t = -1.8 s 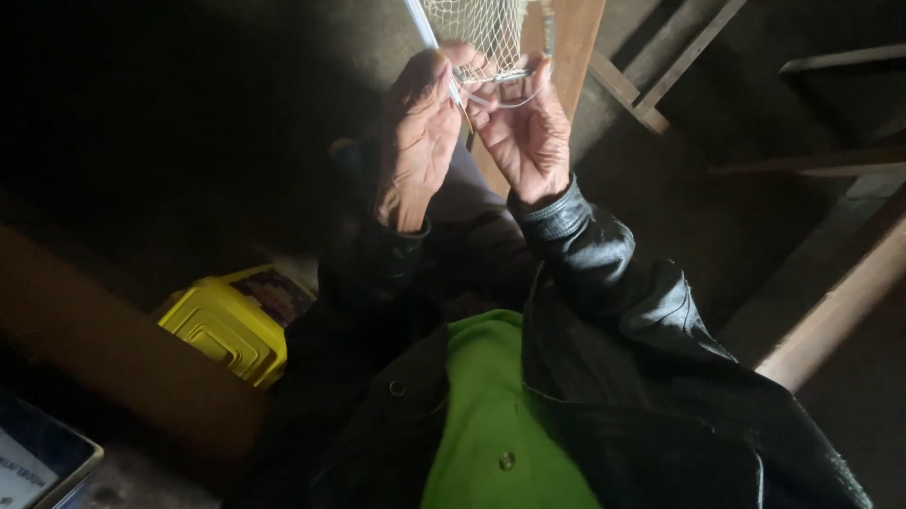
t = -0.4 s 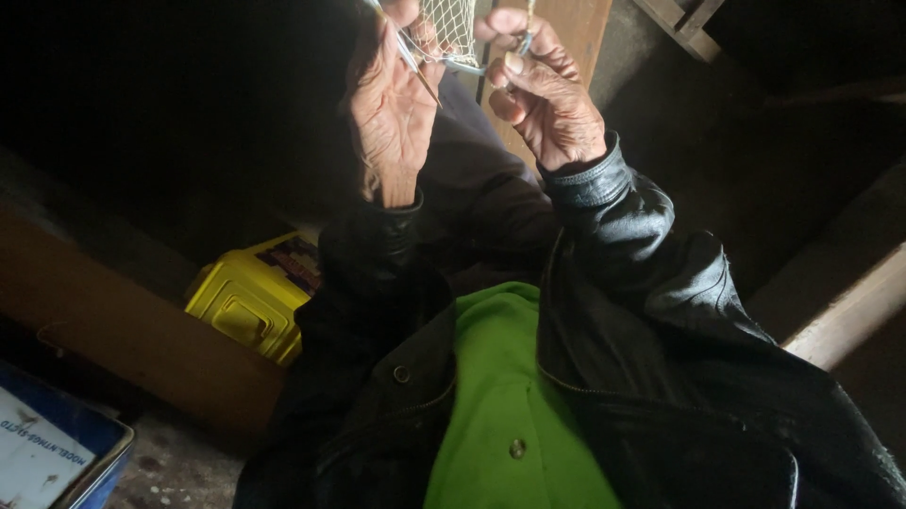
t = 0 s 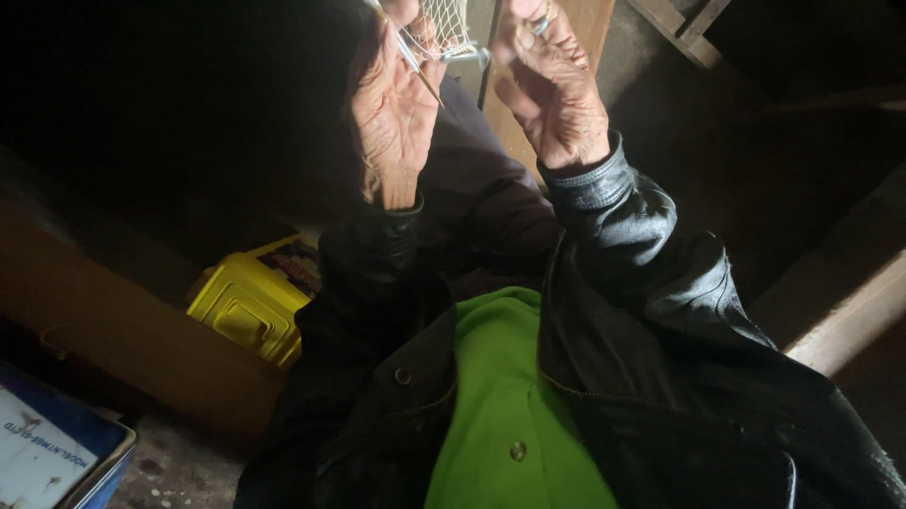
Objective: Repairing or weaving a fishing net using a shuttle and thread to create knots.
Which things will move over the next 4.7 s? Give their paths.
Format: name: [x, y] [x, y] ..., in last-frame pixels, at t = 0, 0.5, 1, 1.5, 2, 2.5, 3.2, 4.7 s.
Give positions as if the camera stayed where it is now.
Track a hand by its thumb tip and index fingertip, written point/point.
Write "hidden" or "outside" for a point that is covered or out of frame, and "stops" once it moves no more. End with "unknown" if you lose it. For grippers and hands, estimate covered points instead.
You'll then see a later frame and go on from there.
white netting shuttle: [396, 37] [401, 26] [355, 30] [453, 43] [510, 55] [576, 104] outside outside
fishing net with weighted edge: [447, 25] [458, 19] outside outside outside outside outside outside
left hand: [388, 50]/[396, 16] [396, 34]/[421, 6] [381, 83]/[411, 72] [452, 77]/[486, 83] [511, 108]/[531, 92] [558, 149]/[558, 117] [466, 22]/[479, 73] [426, 22]/[393, 45]
right hand: [510, 44]/[507, 18] [482, 55]/[479, 39] [514, 40]/[529, 23] [526, 28]/[552, 0] [543, 24]/[559, 2] [576, 65]/[573, 39] [561, 69]/[568, 51] [642, 22]/[636, 28]

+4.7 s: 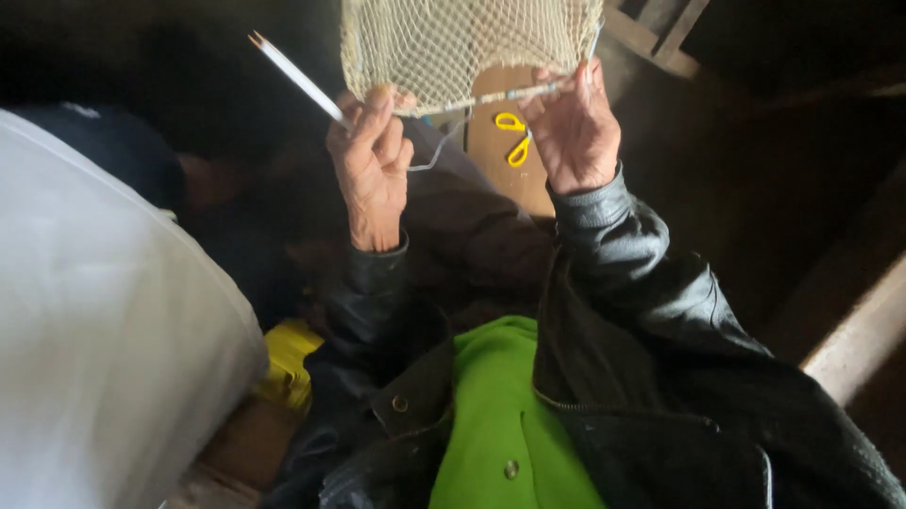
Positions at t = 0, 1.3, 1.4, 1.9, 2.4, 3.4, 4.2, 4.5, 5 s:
white netting shuttle: [314, 92] [321, 101] [322, 105] [297, 103] [320, 110] [310, 122] [313, 125] stops
fishing net with weighted edge: [467, 49] [437, 97] [440, 98] [429, 85] [427, 108] [425, 116] stops
left hand: [389, 104]/[364, 125] [369, 107]/[368, 105] [372, 110]/[368, 112] [349, 108]/[347, 107] [361, 110]/[360, 109] [347, 112]/[349, 113] [360, 109]/[352, 127] [363, 110]/[363, 120] [361, 106]/[350, 130]
right hand: [581, 75]/[576, 80] [512, 112]/[530, 130] [498, 112]/[513, 123] [514, 101]/[516, 107] [463, 115]/[456, 92] [454, 125]/[468, 106] [461, 127]/[484, 113] [463, 121]/[485, 109] [458, 127]/[471, 85]

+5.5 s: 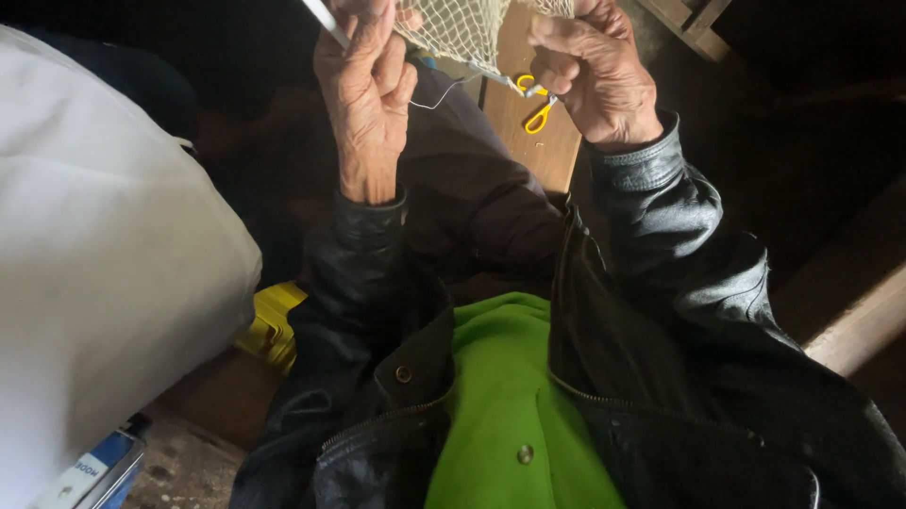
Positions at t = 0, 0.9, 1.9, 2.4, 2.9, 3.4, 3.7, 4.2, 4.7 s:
white netting shuttle: [326, 18] [310, 20] [342, 17] [361, 7] [479, 49] [493, 65] [513, 84] [453, 36] [427, 13]
fishing net with weighted edge: [460, 31] [458, 23] [460, 26] [465, 21] [516, 14] [510, 9] [526, 21] [523, 18] [505, 11]
left hand: [390, 8]/[374, 25] outside/[338, 39] [390, 3]/[376, 21] outside/[394, 11] [513, 85]/[513, 69] [509, 90]/[519, 89] [517, 102]/[524, 85] [488, 52]/[492, 92] [495, 29]/[488, 34]
right hand: [539, 27]/[560, 16] [575, 2]/[568, 1] [526, 51]/[561, 33] [504, 51]/outside [523, 30]/[600, 18] [522, 37]/[587, 35] [530, 41]/[590, 47] [531, 73]/[583, 54] [547, 58]/[573, 13]

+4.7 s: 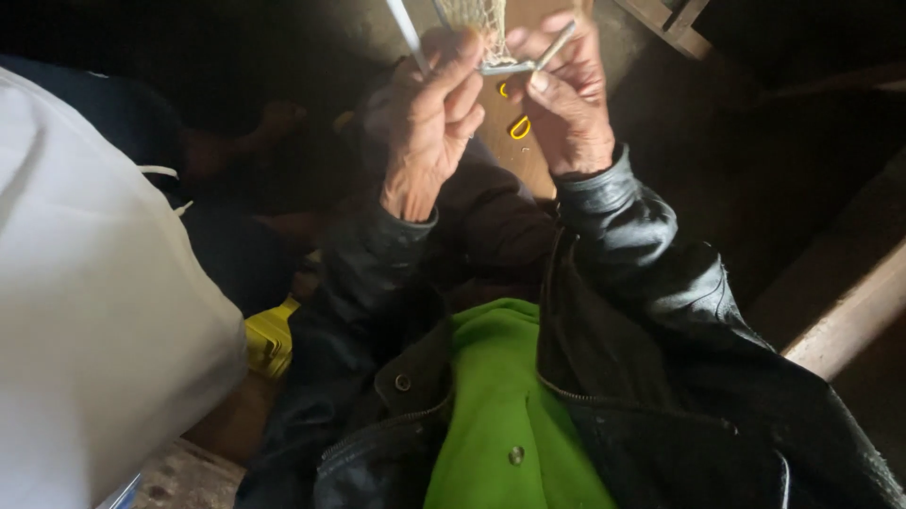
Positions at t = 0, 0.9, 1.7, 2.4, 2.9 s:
white netting shuttle: [409, 35] [407, 31] [376, 40] [401, 50] [371, 85]
fishing net with weighted edge: [484, 31] [484, 11] [510, 3] [513, 9] [509, 12]
left hand: [475, 48]/[469, 53] [474, 46]/[468, 57] [392, 79]/[437, 85] [411, 85]/[428, 73] [427, 74]/[425, 57]
right hand: [526, 73]/[549, 30] [553, 45]/[549, 37] [576, 47]/[580, 47] [582, 39]/[577, 37] [576, 44]/[570, 42]

